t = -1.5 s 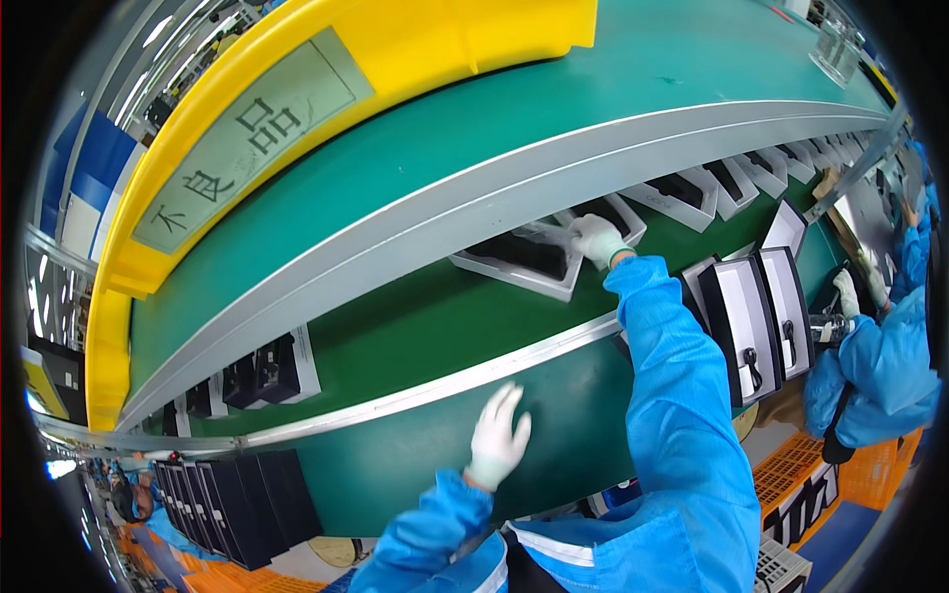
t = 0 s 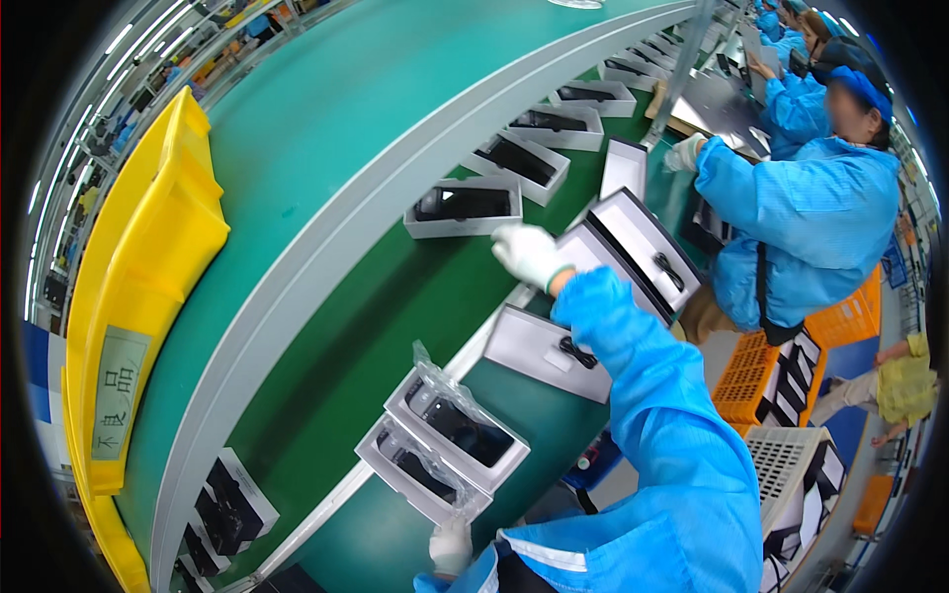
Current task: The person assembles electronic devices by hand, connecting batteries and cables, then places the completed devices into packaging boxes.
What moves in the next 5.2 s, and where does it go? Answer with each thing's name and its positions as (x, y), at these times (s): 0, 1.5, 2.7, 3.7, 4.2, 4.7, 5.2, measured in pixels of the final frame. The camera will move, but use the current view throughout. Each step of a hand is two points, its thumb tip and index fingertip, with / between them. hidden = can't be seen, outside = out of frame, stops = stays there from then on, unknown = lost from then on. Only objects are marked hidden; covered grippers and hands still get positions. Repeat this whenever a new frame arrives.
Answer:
white packaging box: (463, 206) (452, 237) (375, 569) (354, 578) (340, 584) stops
white packaging box: (516, 163) (493, 190) (414, 533) (410, 524) stops
black handheld terminal: (464, 203) (449, 231) (375, 570) (352, 578) (340, 580) outside outside
black handheld terminal: (517, 159) (477, 189) (408, 529) (408, 519) stops
dark insert tray: hidden hidden outside (342, 569) (342, 584) outside outside
left hand: (466, 527)/(462, 522) (474, 528)/(468, 519) outside (406, 584)/(398, 581) (427, 590)/(412, 582) (314, 579)/(325, 562) (303, 579)/(317, 562)
right hand: (498, 245)/(499, 241) (484, 218)/(489, 214) (437, 532)/(449, 529) (436, 576)/(429, 573) (378, 552)/(363, 520) (354, 585)/(363, 572) outside/(367, 590)

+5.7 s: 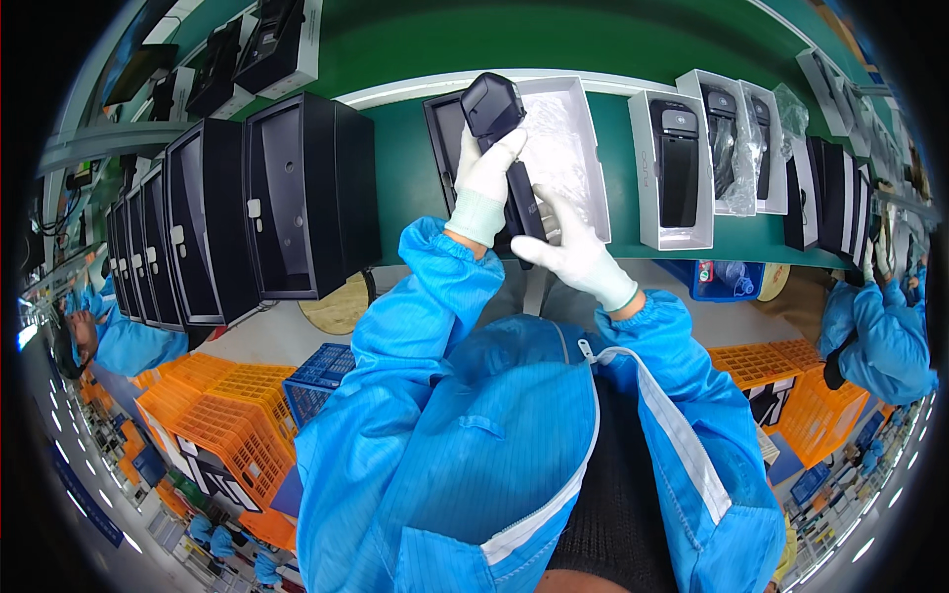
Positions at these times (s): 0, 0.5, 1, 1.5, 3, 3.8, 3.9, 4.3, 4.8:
white packaging box: (564, 160) (564, 160) (564, 160) (564, 160) (535, 140) outside stops
black handheld terminal: (504, 156) (473, 169) (472, 173) (454, 173) (536, 133) outside stops
dark insert tray: (448, 156) (448, 156) (448, 156) (448, 156) (543, 147) outside stops
dark insert tray: (283, 197) (283, 197) (283, 197) (283, 197) (283, 197) (283, 197) (283, 197) (283, 197) (306, 174)
black battery cover: (523, 200) (548, 156) stops
flat black battery: hidden (494, 197) (498, 200) (517, 180) (550, 192) hidden hidden hidden hidden
left hand: (512, 130)/(505, 121) (458, 132)/(502, 124) (455, 135)/(508, 132) (460, 142)/(441, 144) (500, 146)/(484, 164) (503, 163)/(493, 143) (457, 209)/(448, 191) (351, 278)/(303, 249) (354, 266)/(331, 265)
right hand: (526, 251)/(538, 189) (514, 237)/(537, 166) (530, 190)/(517, 187) (519, 200)/(517, 180) (572, 217)/(580, 185) (572, 29)/(570, 18) (543, 75)/(544, 59) (717, 246)/(728, 248) (697, 227)/(705, 228)

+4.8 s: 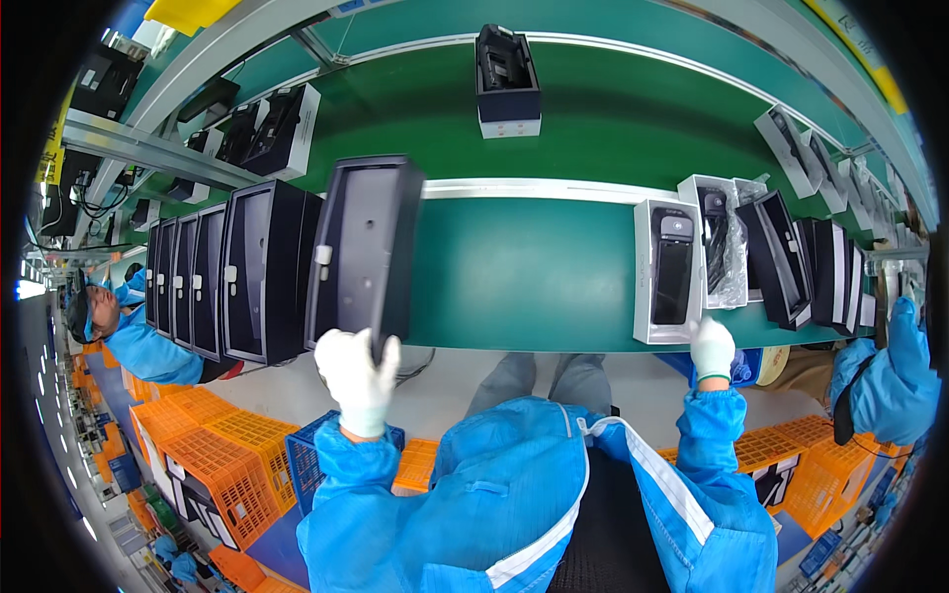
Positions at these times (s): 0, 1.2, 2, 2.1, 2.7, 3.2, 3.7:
white packaging box: (510, 123) (481, 80) (565, 76) (544, 85) (471, 135) stops
black handheld terminal: (504, 64) (562, 43) (623, 38) (577, 41) (466, 78) stops
dark insert tray: (507, 79) (567, 52) (626, 50) (582, 52) (466, 96) stops
dark insert tray: (363, 255) (464, 220) (464, 220) (464, 220) (464, 220) (456, 253) (459, 254)
left hand: (390, 341)/(371, 337) (481, 146)/(475, 138) (600, 149)/(596, 142) (590, 145)/(588, 139) (556, 257)/(545, 219) (457, 341)/(455, 315) (454, 322)/(457, 304)
right hand: (693, 323)/(702, 323) (622, 159)/(625, 129) (634, 158)/(643, 131) (598, 149)/(605, 123) (576, 101)/(563, 77) (694, 352)/(686, 332) (674, 340)/(671, 333)

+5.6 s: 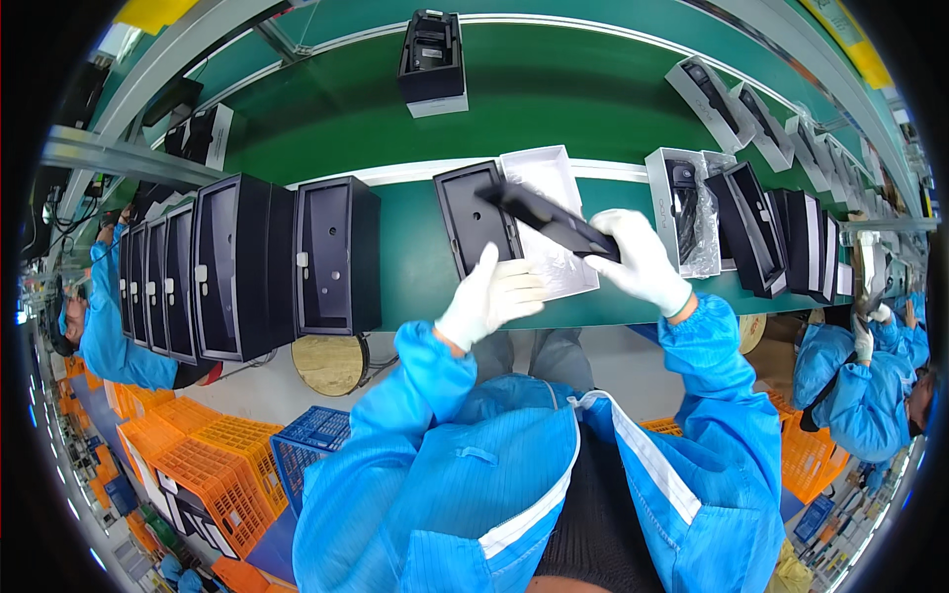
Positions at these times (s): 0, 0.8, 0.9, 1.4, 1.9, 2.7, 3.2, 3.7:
black handheld terminal: (552, 222) (506, 189) (505, 190) (492, 199) (455, 228) (476, 231) (487, 238) (453, 43)
black battery cover: hidden (523, 229) (524, 229) (523, 247) (562, 236) (549, 238) stops
flat black battery: hidden hidden hidden hidden (464, 254) (480, 247) (516, 250) hidden
left hand: (498, 252)/(537, 264) (514, 194)/(527, 176) (515, 195)/(527, 178) (517, 199)/(510, 188) (417, 210)/(484, 218) (431, 214)/(493, 218) (474, 229)/(467, 245) (445, 230)/(436, 232)
right hand: (589, 258)/(595, 234) (546, 284)/(561, 230) (546, 284)/(562, 231) (520, 295)/(537, 225) (562, 253)/(558, 240) (507, 273)/(501, 248) (519, 259)/(516, 247) (600, 264)/(614, 242)

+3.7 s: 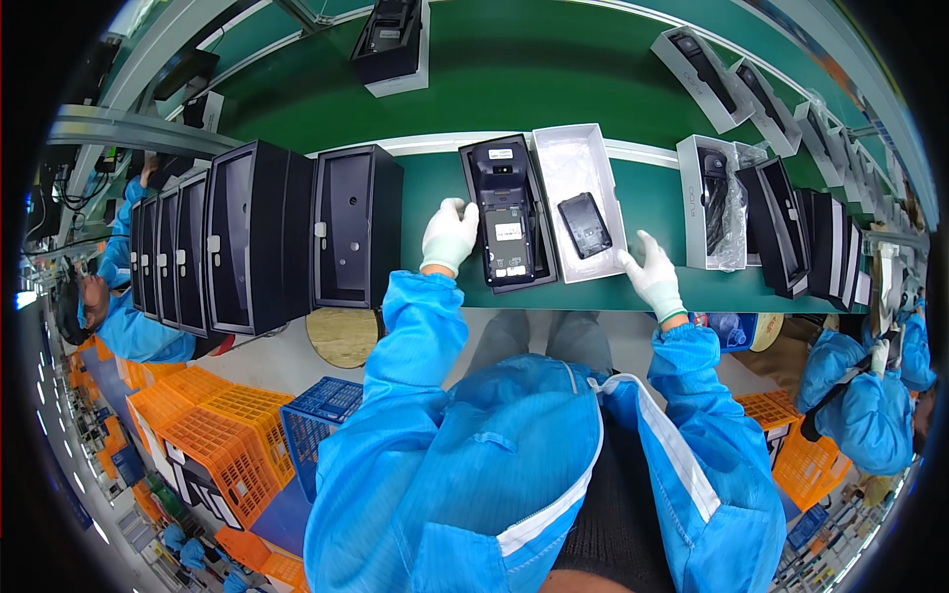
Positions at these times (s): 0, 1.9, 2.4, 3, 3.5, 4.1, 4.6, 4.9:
white packaging box: (703, 79) (703, 79) (680, 45) (629, 230) (647, 229) stops
black handheld terminal: (706, 71) (706, 71) (692, 36) (622, 238) (648, 236) (652, 234) (673, 251) (654, 195)
dark insert tray: (347, 227) (347, 227) (347, 227) (353, 230) (409, 224) (515, 206) stops
black battery cover: (584, 225) hidden hidden hidden hidden hidden (637, 296) (627, 240)
left hand: (471, 205)/(461, 207) (489, 230)/(483, 211) (517, 265)/(513, 243) (375, 324)/(363, 290) (450, 316)/(450, 300) (554, 284)/(548, 240) (644, 231)/(664, 236) (617, 195)/(633, 179)
right hand: (627, 249)/(642, 227) (620, 81)/(625, 74) (637, 91)/(638, 91) (672, 199)/(665, 198) (662, 216)/(658, 206) (629, 247)/(634, 243) (661, 248)/(662, 226) (663, 273)/(681, 223)

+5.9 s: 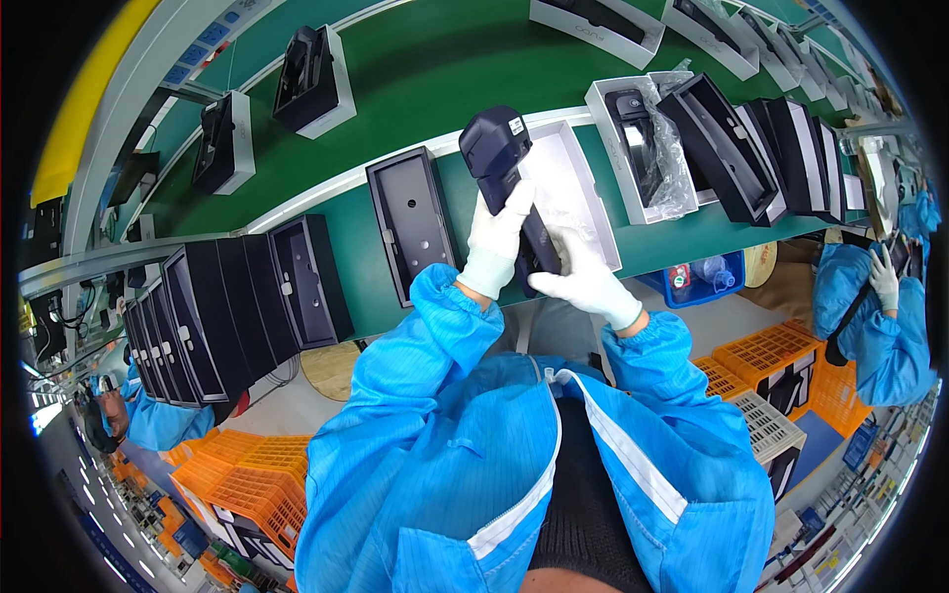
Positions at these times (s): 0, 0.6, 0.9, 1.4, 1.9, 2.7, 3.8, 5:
white packaging box: (571, 193) (571, 193) (571, 193) (571, 193) (571, 193) (453, 139) (375, 102) (375, 102)
white box with black device: (596, 22) (596, 22) (596, 22) (596, 22) (596, 22) (596, 22) (529, 17) (535, 178)
black handheld terminal: (510, 197) (487, 207) (461, 226) (393, 248) (421, 223) (444, 219) (344, 54) (344, 54)
dark insert tray: (412, 222) (412, 222) (412, 222) (412, 222) (412, 222) (454, 231) (352, 66) (352, 66)
dark insert tray: (307, 282) (307, 282) (307, 282) (307, 282) (307, 282) (307, 282) (307, 282) (391, 224)
black battery cover: (537, 245) (564, 230) (564, 230) (564, 230) (564, 230) hidden hidden hidden
flat black battery: hidden (498, 237) (472, 245) (463, 239) (435, 246) (446, 249) hidden hidden
left hand: (525, 187)/(517, 175) (438, 181)/(506, 184) (418, 201)/(483, 211) (379, 237)/(389, 236) (388, 225)/(380, 234) (408, 228)/(409, 250) (381, 258)/(378, 244) (362, 299)/(366, 286)
right hand: (532, 277)/(543, 223) (521, 276)/(528, 219) (504, 275)/(495, 241) (474, 247)/(477, 239) (502, 252)/(502, 224) (517, 225)/(518, 201) (534, 47)/(534, 46) (583, 216)/(576, 199)

